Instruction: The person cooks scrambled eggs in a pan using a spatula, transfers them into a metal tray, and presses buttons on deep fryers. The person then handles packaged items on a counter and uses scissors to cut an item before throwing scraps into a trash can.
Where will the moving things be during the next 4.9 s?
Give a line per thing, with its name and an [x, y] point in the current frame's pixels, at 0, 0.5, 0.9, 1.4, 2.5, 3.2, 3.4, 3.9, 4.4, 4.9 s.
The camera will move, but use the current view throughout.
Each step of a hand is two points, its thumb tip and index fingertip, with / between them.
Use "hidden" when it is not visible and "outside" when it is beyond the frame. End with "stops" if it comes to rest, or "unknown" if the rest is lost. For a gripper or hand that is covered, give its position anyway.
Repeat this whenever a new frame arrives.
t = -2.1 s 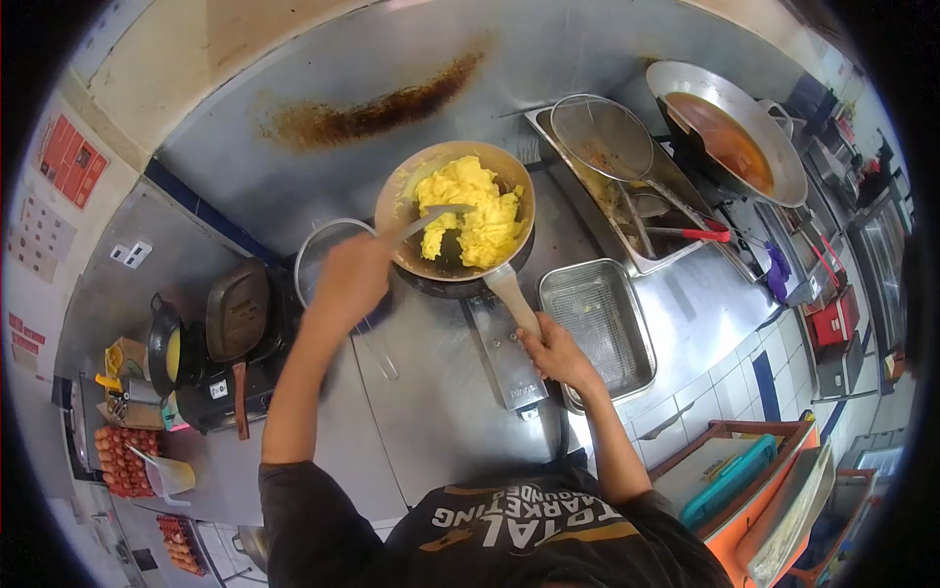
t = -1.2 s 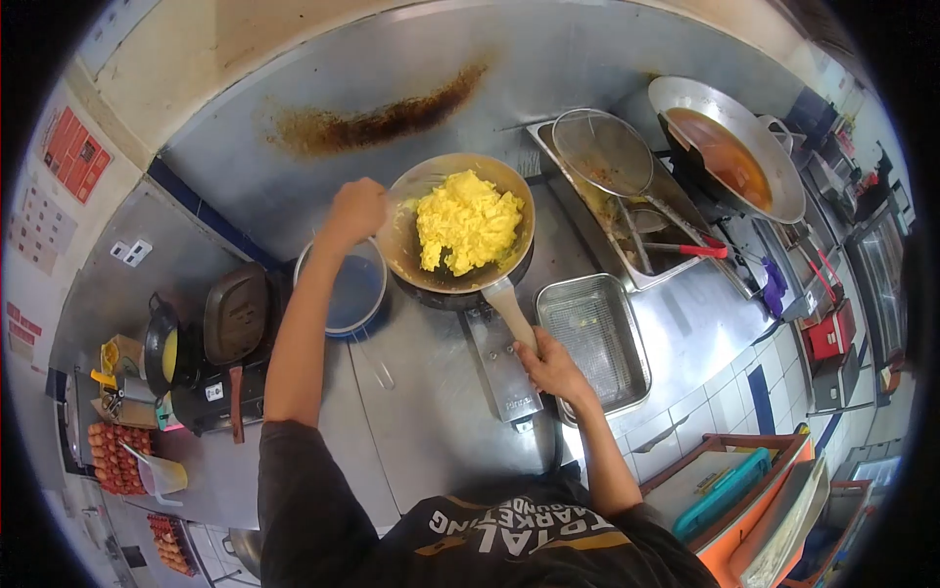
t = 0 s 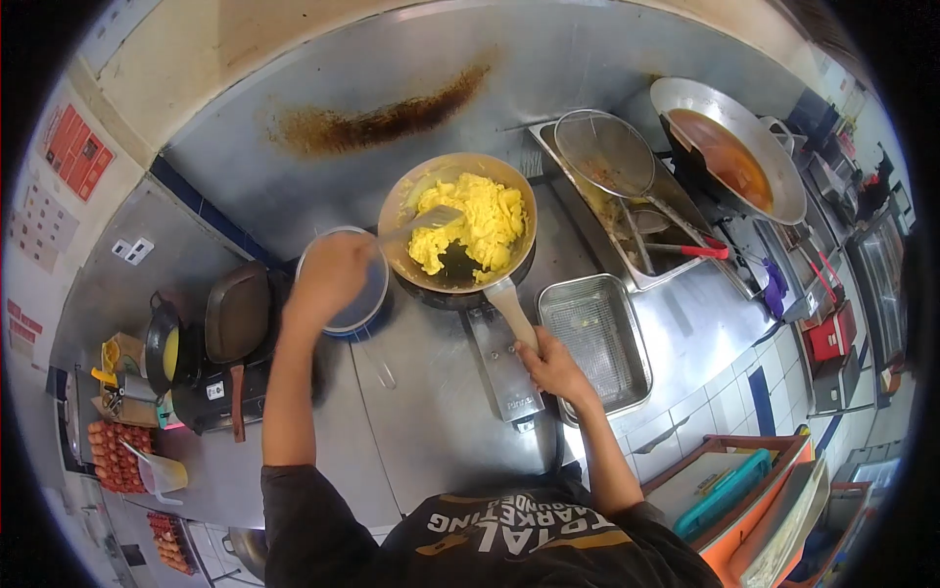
gray slotted spatula: [417, 225] [420, 205] [401, 258] [427, 220] [453, 274] [477, 208] [446, 199] [463, 241] [423, 263] [387, 257]
scrambled eggs: [470, 222] [473, 221] [471, 241] [474, 228] [464, 231] [465, 216] [460, 228] stops
left hand: [366, 252]/[373, 244] [395, 215]/[397, 218] [351, 301]/[362, 274] [386, 254]/[395, 236] [412, 306]/[414, 294] [434, 239]/[433, 241] [401, 213]/[399, 216] [404, 267]/[425, 248] [382, 298]/[393, 278] [341, 271]/[353, 255]

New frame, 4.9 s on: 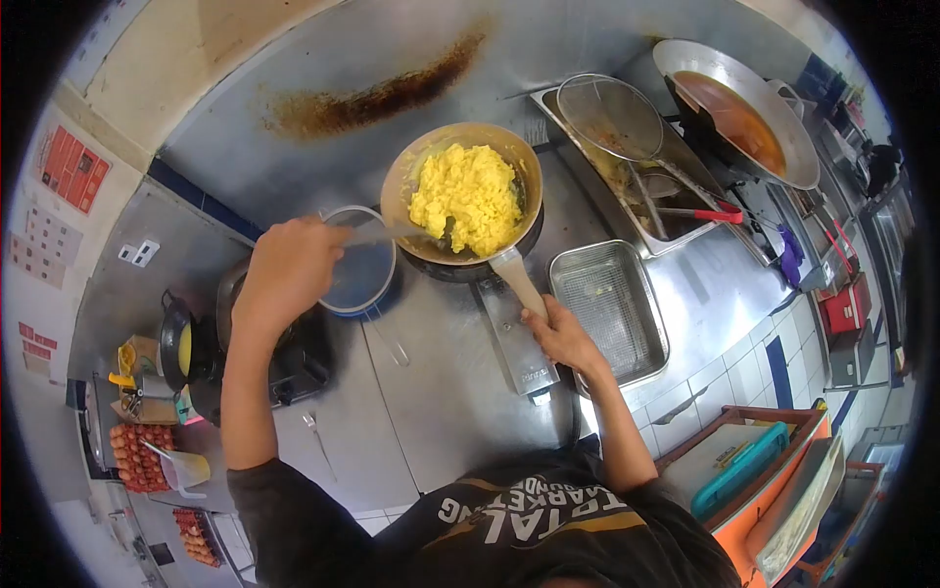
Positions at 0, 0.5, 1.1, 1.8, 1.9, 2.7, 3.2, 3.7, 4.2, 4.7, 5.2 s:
tan frying pan: [461, 194] [464, 195] [464, 195] [465, 201] [465, 201] [660, 303] [649, 318] [656, 309] [653, 293] [667, 285] [684, 275]
gray slotted spatula: [385, 232] [399, 199] [402, 222] [398, 274] [393, 275] [560, 372] [573, 354] [575, 341] [587, 295] [650, 344] [636, 360]
scrambled eggs: [466, 197] [474, 195] [474, 195] [473, 199] [475, 200] [672, 283] [610, 329] [617, 315] [601, 315] stops
left hand: [338, 250]/[350, 232] [350, 227]/[360, 209] [363, 248]/[370, 230] [363, 337]/[359, 314] [357, 346]/[353, 322] [522, 416]/[522, 394] [539, 404]/[537, 386] [546, 389]/[543, 372] [572, 337]/[571, 320] [596, 387]/[610, 360] [578, 394]/[596, 369]
right hand: [527, 315]/[534, 320] [547, 391]/[557, 385] [537, 404]/[549, 411] [497, 293]/[502, 310] [499, 297]/[508, 318] [699, 417]/[703, 425] [700, 418]/[710, 424] [701, 418]/[714, 421] [704, 417]/[709, 425] [715, 409]/[718, 416] [725, 399]/[731, 407]

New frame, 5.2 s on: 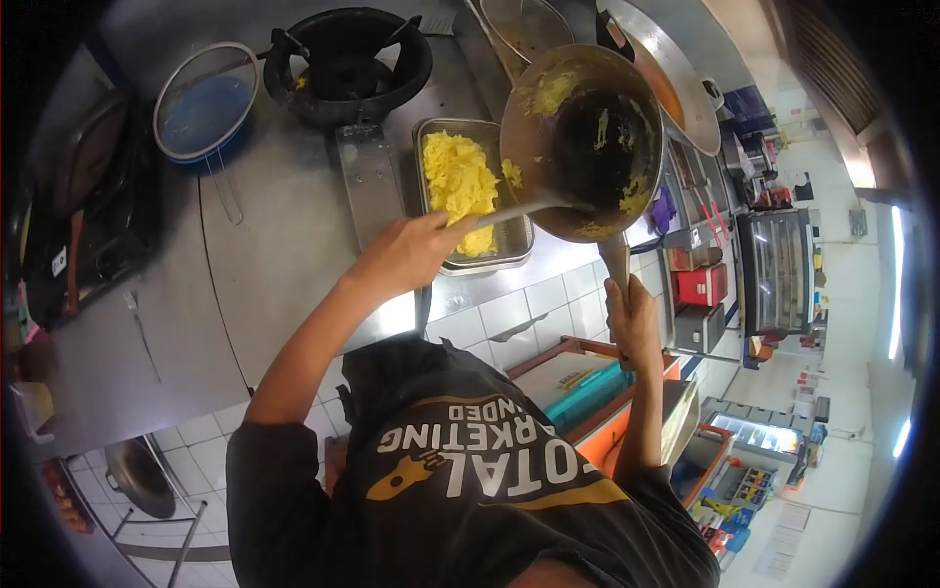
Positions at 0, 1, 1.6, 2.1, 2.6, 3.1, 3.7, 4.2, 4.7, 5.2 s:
tan frying pan: [582, 144] [589, 146] [596, 137] [608, 139] [597, 142] [588, 141] [567, 74] [351, 28] [358, 30] [368, 27]
gray slotted spatula: [520, 210] [497, 194] [506, 143] [455, 235] [463, 182] [492, 208] [399, 86] [325, 58] [338, 62] [345, 66]
left hand: [446, 242]/[471, 214] [451, 257]/[472, 219] [464, 208]/[486, 168] [416, 281]/[434, 252] [433, 220]/[451, 192] [447, 255]/[461, 224] [333, 194]/[344, 178] [294, 93]/[304, 95] [311, 91]/[311, 90] [443, 268]/[426, 266]
right hand: [611, 282]/[615, 295] [606, 287]/[612, 299] [609, 285]/[613, 295] [615, 282]/[619, 292] [608, 285]/[612, 291] [601, 287]/[607, 296] [595, 226]/[583, 235] [403, 123]/[398, 147] [401, 119]/[394, 143] [533, 221]/[530, 231]

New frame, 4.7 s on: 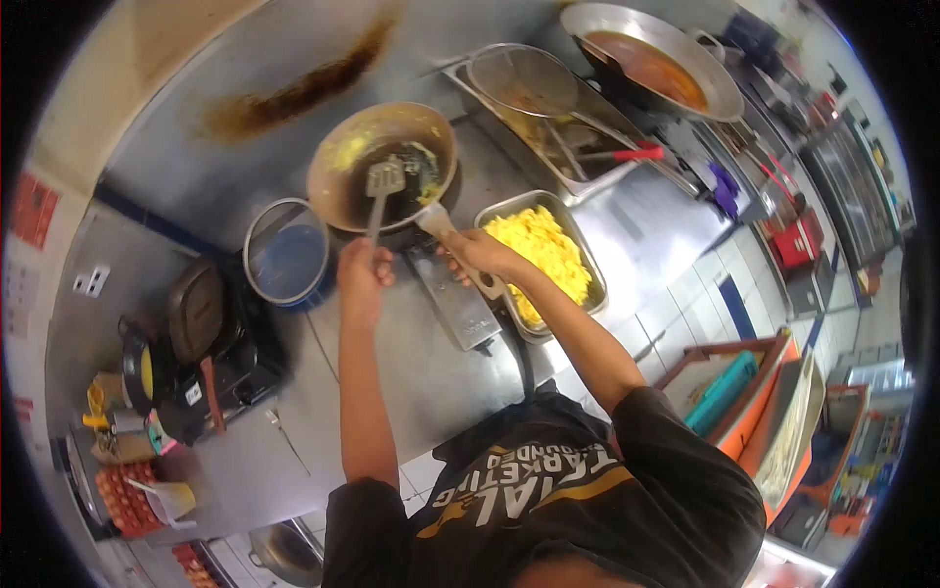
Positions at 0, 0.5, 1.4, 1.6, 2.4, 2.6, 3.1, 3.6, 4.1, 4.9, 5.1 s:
tan frying pan: [382, 168] [640, 70] stops
rectangular metal tray: [543, 262] [539, 263] [683, 301] [733, 293] [823, 255] [818, 236] [805, 183] [781, 144] stops
scrambled eggs: [542, 257] [541, 263] [688, 298] [735, 291] [823, 253] [818, 235] [805, 182] [781, 143] stops
left hand: [367, 243]/[368, 240] [530, 341]/[517, 342] [653, 298]/[645, 306] [719, 278]/[711, 290] [817, 236]/[812, 236] [812, 216]/[807, 218] [805, 164]/[800, 168] [781, 129]/[775, 132] [788, 148]/[784, 143] [752, 181]/[743, 167] [754, 181]/[745, 165]
right hand: [448, 237]/[451, 256] [599, 270]/[602, 278] [726, 319]/[718, 328] [763, 321]/[755, 330] [838, 282]/[834, 285] [832, 259]/[829, 264] [819, 201]/[817, 205] [797, 157]/[795, 161] [789, 154]/[788, 157] [763, 171]/[757, 160] [764, 167]/[760, 154]

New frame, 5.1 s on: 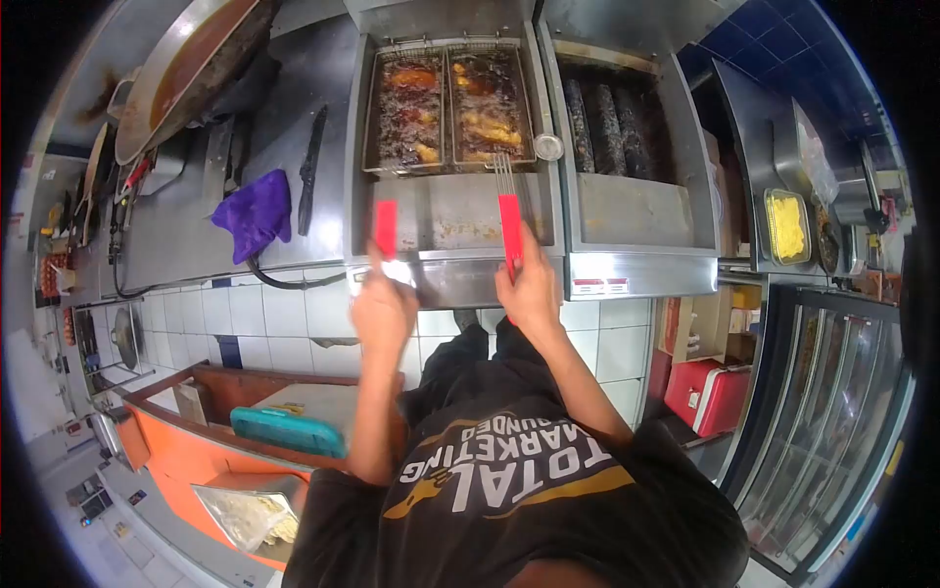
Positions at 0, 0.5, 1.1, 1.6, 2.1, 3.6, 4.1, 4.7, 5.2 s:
left hand: [401, 289]/[372, 246] [396, 288]/[367, 241] [410, 288]/[378, 244] [410, 288]/[373, 249] [393, 316]/[379, 298] [354, 301]/[345, 290] [347, 303]/[335, 286] [392, 309]/[389, 290] unknown
right hand: [508, 267]/[526, 225] [502, 263]/[519, 214] [490, 265]/[513, 225] [492, 265]/[519, 229] [529, 299]/[536, 287] [435, 380]/[415, 377] [435, 374]/[419, 366] [447, 360]/[434, 351] outside

